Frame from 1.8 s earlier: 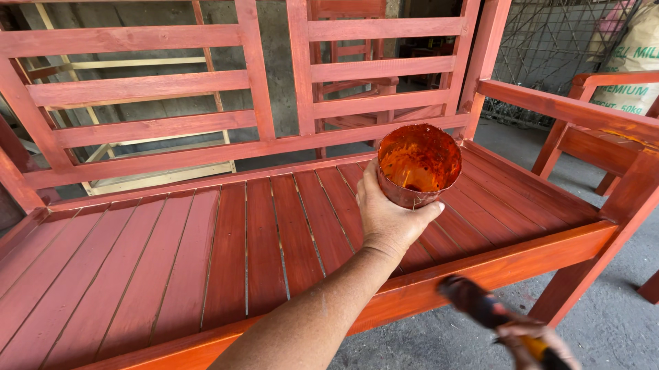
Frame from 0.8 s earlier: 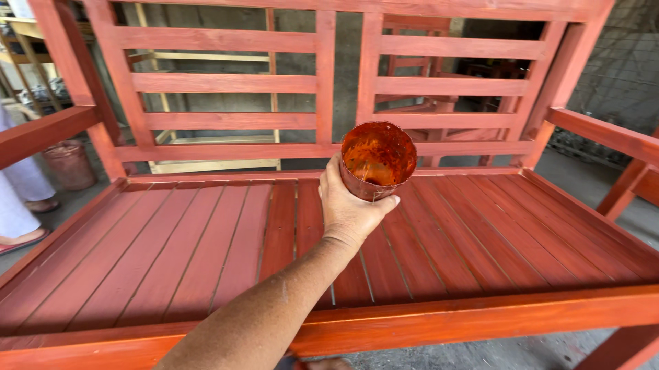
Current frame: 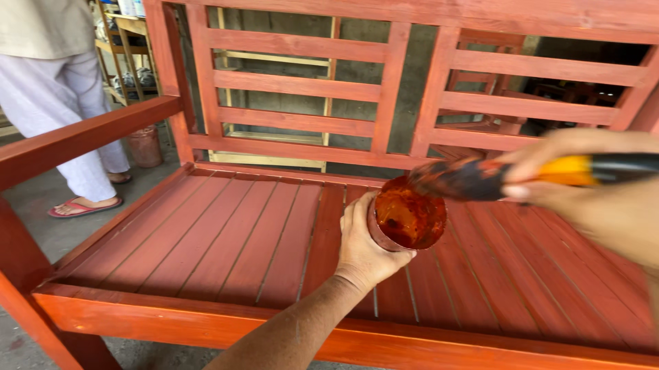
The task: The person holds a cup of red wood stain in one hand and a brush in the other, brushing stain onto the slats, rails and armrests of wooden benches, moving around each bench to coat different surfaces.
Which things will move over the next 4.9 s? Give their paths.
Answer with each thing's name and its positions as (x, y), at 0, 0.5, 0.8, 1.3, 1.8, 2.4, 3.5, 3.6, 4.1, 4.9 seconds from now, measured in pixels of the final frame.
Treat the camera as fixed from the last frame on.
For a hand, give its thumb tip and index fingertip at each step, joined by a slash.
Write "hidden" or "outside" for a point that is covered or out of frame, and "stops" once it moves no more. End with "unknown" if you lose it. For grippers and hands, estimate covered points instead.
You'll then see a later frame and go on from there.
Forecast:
plastic cup of red stain: (407, 214) (362, 208) (340, 196) (337, 206) (308, 160) (280, 186) (273, 199) (270, 201) (284, 207) (268, 227)
paintbrush with yellow and black handle: (530, 175) (370, 196) (361, 204) (409, 184) (409, 223) (319, 299) (337, 215) (342, 215) (345, 266) (335, 311)
left hand: (413, 253)/(375, 193) (366, 248)/(334, 191) (339, 233)/(332, 188) (323, 241)/(325, 184) (323, 186)/(295, 152) (295, 212)/(253, 177) (292, 220)/(239, 185) (287, 222)/(237, 186) (299, 232)/(249, 190) (285, 255)/(235, 209)
right hand: (524, 193)/(524, 184) (363, 205)/(358, 202) (366, 213)/(352, 203) (421, 176)/(420, 177) (436, 229)/(432, 227) (321, 319)/(316, 311) (340, 219)/(336, 216) (342, 222)/(340, 216) (334, 275)/(332, 270) (336, 309)/(338, 308)

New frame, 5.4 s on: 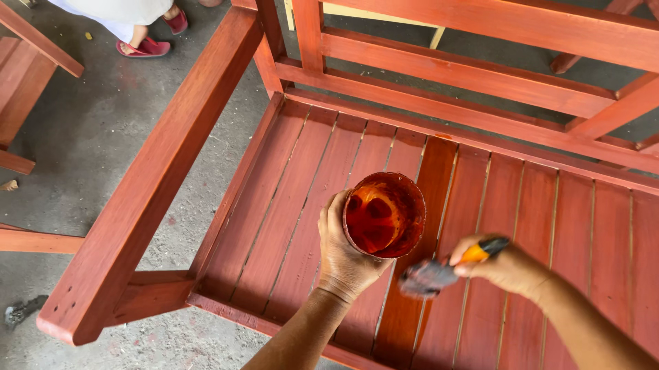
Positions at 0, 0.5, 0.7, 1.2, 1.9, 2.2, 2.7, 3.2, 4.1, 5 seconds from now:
plastic cup of red stain: (384, 216) (360, 190) (360, 189) (358, 178) (356, 181) (354, 197) (355, 205) (342, 207) (335, 198) (329, 189)
paintbrush with yellow and black handle: (453, 267) (430, 164) (420, 233) (422, 251) (410, 230) (391, 319) (388, 311) (429, 260) (377, 257) (401, 173)
left hand: (399, 246)/(347, 189) (378, 221)/(324, 172) (378, 215)/(323, 168) (377, 207)/(321, 158) (378, 210)/(318, 163) (371, 226)/(318, 177) (374, 235)/(316, 185) (360, 237)/(306, 188) (353, 226)/(294, 179) (349, 221)/(288, 172)
right hand: (459, 272)/(455, 266) (428, 173)/(427, 167) (414, 237)/(414, 235) (435, 263)/(426, 256) (406, 241)/(404, 240) (396, 334)/(403, 339) (396, 301)/(398, 299) (431, 259)/(432, 257) (377, 264)/(377, 257) (400, 184)/(395, 177)

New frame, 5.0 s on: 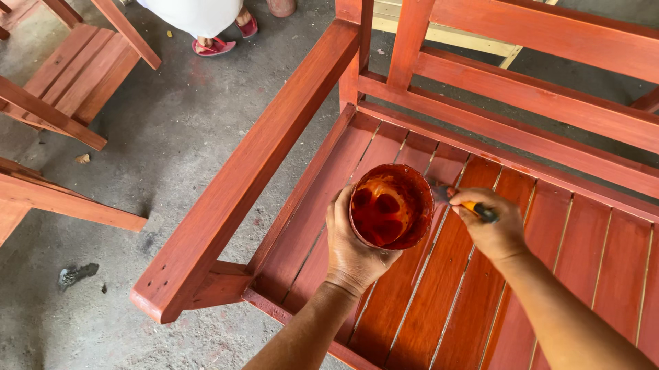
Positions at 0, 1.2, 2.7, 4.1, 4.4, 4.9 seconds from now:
plastic cup of red stain: (391, 207) (387, 180) (374, 194) (369, 170) (372, 168) (366, 179)
paintbrush with yellow and black handle: (460, 200) (455, 190) (428, 235) (440, 182) (414, 243) (376, 313)
left hand: (406, 242)/(353, 184) (408, 213)/(350, 159) (387, 234)/(335, 170) (392, 201)/(335, 149) (393, 201)/(335, 147) (388, 214)/(328, 156)
right hand: (457, 212)/(454, 204) (451, 199)/(450, 196) (407, 239)/(407, 231) (434, 193)/(434, 185) (408, 253)/(407, 250) (383, 335)/(386, 336)

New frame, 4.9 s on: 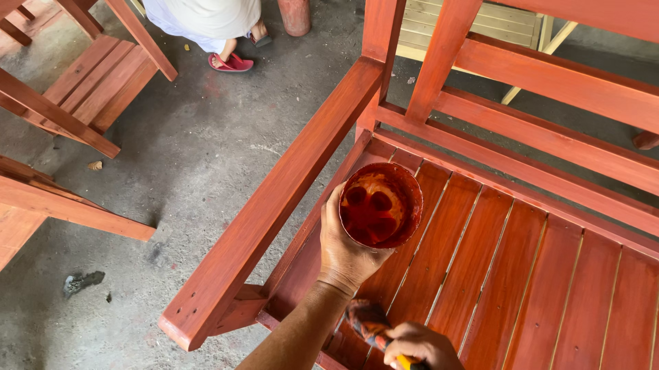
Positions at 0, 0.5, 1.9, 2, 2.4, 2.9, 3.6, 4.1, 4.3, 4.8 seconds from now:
plastic cup of red stain: (381, 206) (374, 211) (359, 210) (359, 210) (356, 223) (352, 223) (350, 229) (348, 224) (350, 225) (354, 218)
paintbrush with yellow and black handle: (383, 337) (383, 331) (399, 271) (376, 309) (423, 245) (433, 173) (369, 322) (366, 284) (342, 306) (335, 302)
left hand: (401, 241)/(345, 182) (392, 244)/(337, 188) (379, 240)/(324, 189) (381, 241)/(328, 190) (378, 255)/(334, 196) (371, 246)/(326, 197) (369, 254)/(313, 206) (369, 263)/(319, 200) (369, 254)/(320, 199) (369, 251)/(326, 192)
right hand: (390, 361)/(393, 361) (388, 331)/(388, 328) (379, 273)/(380, 273) (361, 314)/(362, 312) (403, 249)/(402, 243) (433, 180)/(430, 174) (362, 330)/(364, 326) (347, 284)/(345, 281) (335, 309)/(334, 306) (323, 303)/(324, 296)

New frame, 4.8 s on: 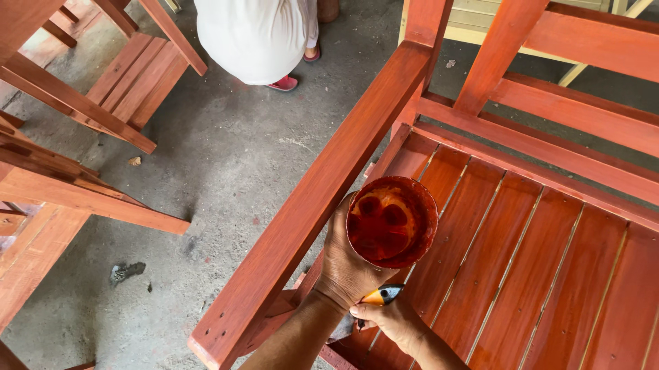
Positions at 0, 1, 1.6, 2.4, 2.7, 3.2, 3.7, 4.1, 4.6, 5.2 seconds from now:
plastic cup of red stain: (391, 222) (380, 249) (390, 239) (398, 232) (401, 238) (398, 251) (375, 273) (380, 260) (391, 261) (388, 285)
paintbrush with yellow and black handle: (368, 306) (445, 233) (433, 186) (440, 175) (430, 182) (436, 181) (429, 245) (445, 170) (452, 179) (415, 185)
left hand: (408, 259)/(361, 193) (406, 279)/(350, 219) (417, 269)/(368, 209) (424, 261)/(373, 199) (420, 266)/(366, 202) (416, 276)/(366, 216) (398, 304)/(342, 234) (401, 284)/(354, 224) (408, 291)/(357, 220) (407, 324)/(350, 240)
right hand: (355, 306)/(356, 299) (418, 227)/(420, 228) (428, 186)/(432, 183) (443, 187)/(438, 183) (437, 193)/(427, 192) (430, 186)/(431, 180) (394, 245)/(390, 238) (447, 165)/(453, 162) (455, 170)/(460, 170) (405, 192)/(407, 188)

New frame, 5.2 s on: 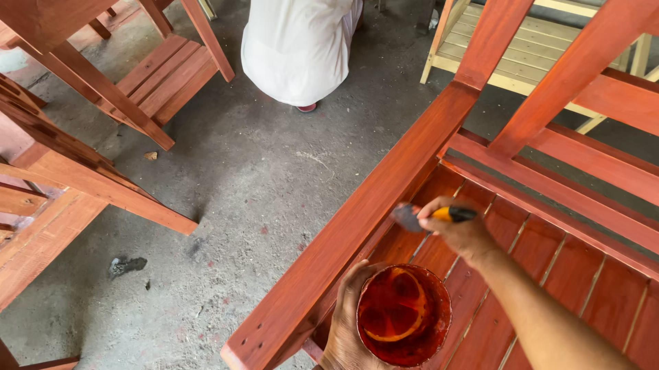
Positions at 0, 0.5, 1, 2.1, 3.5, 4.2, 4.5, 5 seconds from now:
plastic cup of red stain: (404, 314) (386, 349) (432, 342) (440, 360) (414, 305) (444, 313) (432, 305) (415, 299)
paintbrush with yellow and black handle: (432, 216) (409, 239) (385, 263) (342, 303) (318, 317) (405, 369) (388, 359) hidden
left hand: (419, 357)/(369, 264) outside/(357, 291) outside/(393, 286) outside/(400, 292) (436, 358)/(374, 250) outside/(413, 261) (456, 365)/(404, 256) (437, 355)/(378, 248)
right hand: (422, 221)/(425, 218) (380, 313)/(376, 308) (423, 309)/(420, 296) (437, 323)/(427, 295) (385, 278)/(375, 273) (421, 335)/(421, 339) (411, 308)/(402, 294) (371, 271)/(366, 263)

